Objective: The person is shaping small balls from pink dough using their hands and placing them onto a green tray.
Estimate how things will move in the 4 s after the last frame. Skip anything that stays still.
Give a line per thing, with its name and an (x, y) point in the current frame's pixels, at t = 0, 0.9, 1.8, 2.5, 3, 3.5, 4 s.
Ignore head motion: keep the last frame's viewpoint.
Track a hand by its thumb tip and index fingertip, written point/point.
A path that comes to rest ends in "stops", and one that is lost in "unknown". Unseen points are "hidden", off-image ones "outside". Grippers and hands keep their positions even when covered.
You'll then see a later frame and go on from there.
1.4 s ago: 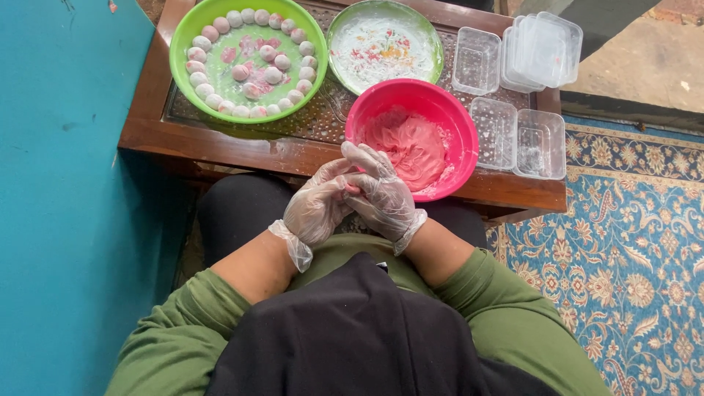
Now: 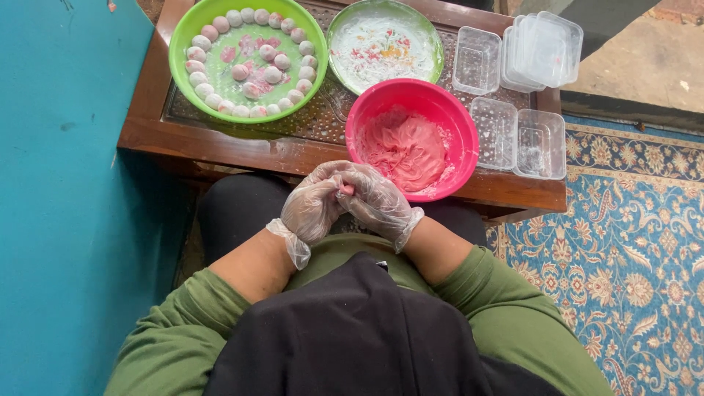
right hand: (339, 197)/(331, 174) (349, 183)/(348, 180) (348, 188)/(342, 175) (351, 183)/(348, 160) (338, 191)/(331, 170) (341, 193)/(337, 158) (336, 195)/(331, 162)

